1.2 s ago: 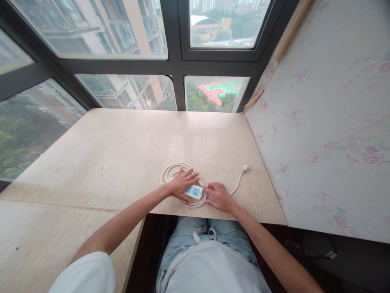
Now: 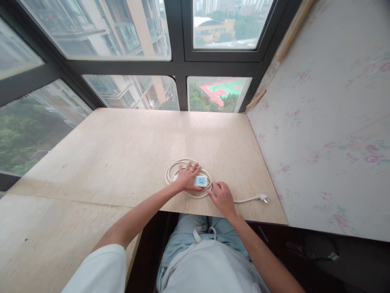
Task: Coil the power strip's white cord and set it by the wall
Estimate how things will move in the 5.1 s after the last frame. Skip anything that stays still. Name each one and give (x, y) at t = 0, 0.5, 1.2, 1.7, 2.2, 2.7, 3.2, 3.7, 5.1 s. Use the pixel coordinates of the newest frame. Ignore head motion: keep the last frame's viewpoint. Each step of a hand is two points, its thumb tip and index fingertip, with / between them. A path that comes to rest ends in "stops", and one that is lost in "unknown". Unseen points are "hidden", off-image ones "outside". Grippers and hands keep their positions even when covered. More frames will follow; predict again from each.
white power strip with cord: (196, 181) (201, 167) (200, 162) (202, 163) (202, 164) (203, 168) (204, 169) (204, 167) (206, 166)
left hand: (202, 192)/(202, 167) (211, 169)/(197, 155) (207, 160)/(192, 152) (196, 186)/(198, 176) (198, 187)/(204, 182) (205, 193)/(209, 189) (199, 176)/(201, 172) (194, 167)/(197, 159) (200, 151)/(202, 150)
right hand: (208, 190)/(211, 184) (212, 174)/(214, 166) (226, 179)/(226, 176) (220, 175)/(219, 172) (213, 175)/(214, 173) (212, 188)/(209, 182) (212, 172)/(213, 163) (202, 172)/(204, 158) (205, 170)/(206, 160)

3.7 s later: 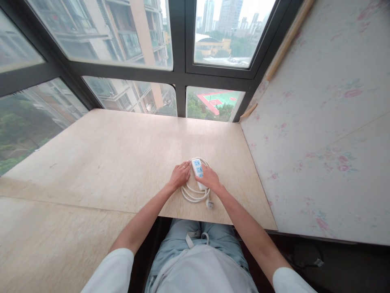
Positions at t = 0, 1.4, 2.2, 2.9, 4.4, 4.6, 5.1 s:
white power strip with cord: (199, 173) (201, 171) (202, 173) (202, 173) (215, 169) (217, 169) (221, 174)
left hand: (189, 172)/(193, 164) (196, 157)/(198, 155) (198, 160)/(198, 159) (199, 161)/(198, 157) (194, 156)/(195, 157) (195, 157)/(196, 158) (197, 159)/(195, 160)
right hand: (197, 177)/(200, 164) (200, 175)/(201, 165) (209, 171)/(208, 173) (203, 172)/(204, 164) (214, 170)/(220, 168) (216, 171)/(222, 169) (218, 176)/(224, 170)

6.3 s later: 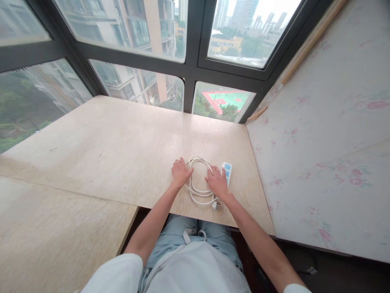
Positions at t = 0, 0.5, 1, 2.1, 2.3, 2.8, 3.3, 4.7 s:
white power strip with cord: (225, 175) (227, 174) (228, 174) (247, 154) (250, 149) (251, 147) (252, 149) (254, 150)
left hand: (191, 167)/(183, 159) (192, 169)/(191, 167) (195, 159)/(197, 163) (224, 152)/(223, 150) (227, 145)/(226, 144) (235, 147)/(234, 139) (231, 169)/(236, 163) (226, 165)/(227, 157)
right hand: (207, 176)/(208, 168) (212, 173)/(212, 169) (215, 172)/(224, 164) (240, 158)/(245, 148) (243, 153)/(247, 145) (242, 150)/(248, 144) (247, 159)/(251, 155) (237, 163)/(237, 161)

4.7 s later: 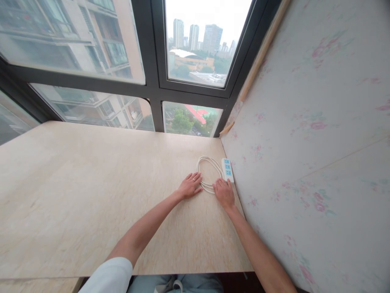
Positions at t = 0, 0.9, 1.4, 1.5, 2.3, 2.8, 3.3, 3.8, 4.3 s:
left hand: (202, 189)/(203, 178) (204, 177)/(203, 169) (204, 168)/(201, 160) (203, 167)/(200, 160) (153, 221)/(160, 220) (154, 221)/(160, 219) (136, 266)/(138, 260) (136, 230)/(140, 229) (147, 228)/(151, 226)
right hand: (214, 185)/(214, 182) (220, 195)/(216, 193) (221, 205)/(219, 199) (220, 205)/(217, 201) (185, 221)/(180, 221) (186, 222)/(182, 221) (186, 223)/(182, 221) (178, 228)/(175, 227) (151, 246)/(150, 248)

